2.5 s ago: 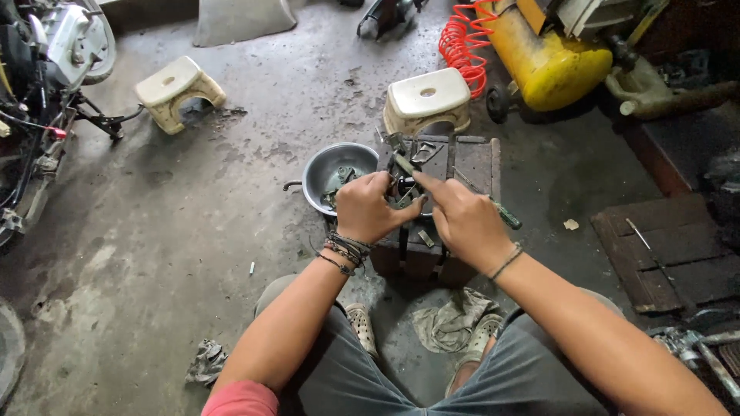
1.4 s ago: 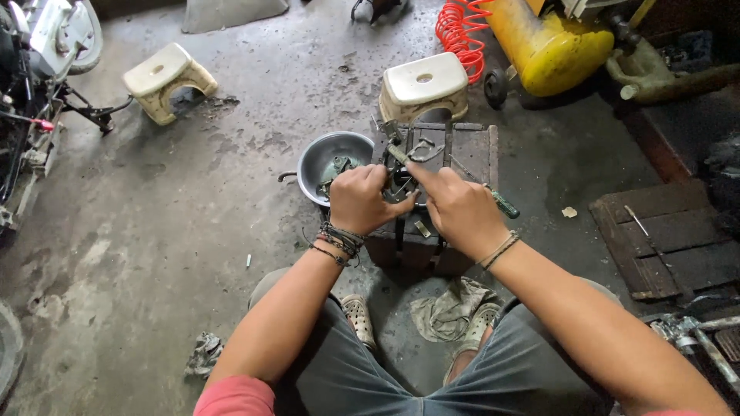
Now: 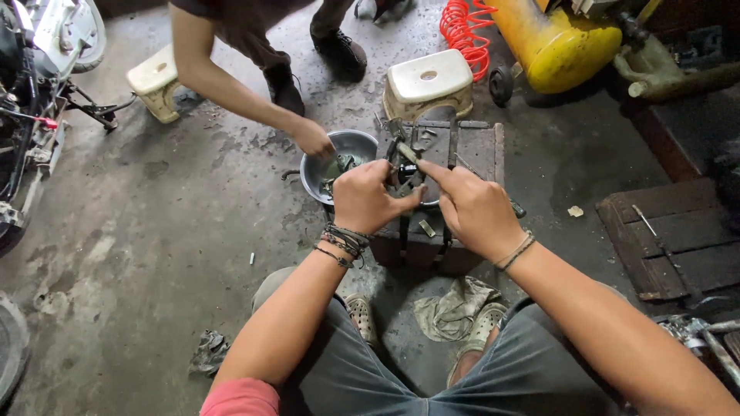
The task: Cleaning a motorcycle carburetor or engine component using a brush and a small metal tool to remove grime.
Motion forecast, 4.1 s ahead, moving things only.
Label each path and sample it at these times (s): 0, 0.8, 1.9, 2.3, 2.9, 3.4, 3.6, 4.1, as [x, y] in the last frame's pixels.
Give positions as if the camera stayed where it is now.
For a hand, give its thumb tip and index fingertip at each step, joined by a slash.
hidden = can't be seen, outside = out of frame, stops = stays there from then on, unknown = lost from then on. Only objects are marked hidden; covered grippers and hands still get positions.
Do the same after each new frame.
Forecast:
grimy metal engine component: [398, 184] [403, 190] [403, 187] [379, 161] [400, 183] [393, 177] [392, 177] [400, 185]
left hand: [421, 189]/[386, 185] [425, 197]/[392, 191] [425, 193]/[391, 189] [394, 167]/[361, 172] [422, 187]/[385, 184] [410, 180]/[377, 178] [413, 181]/[379, 180] [424, 188]/[390, 185]

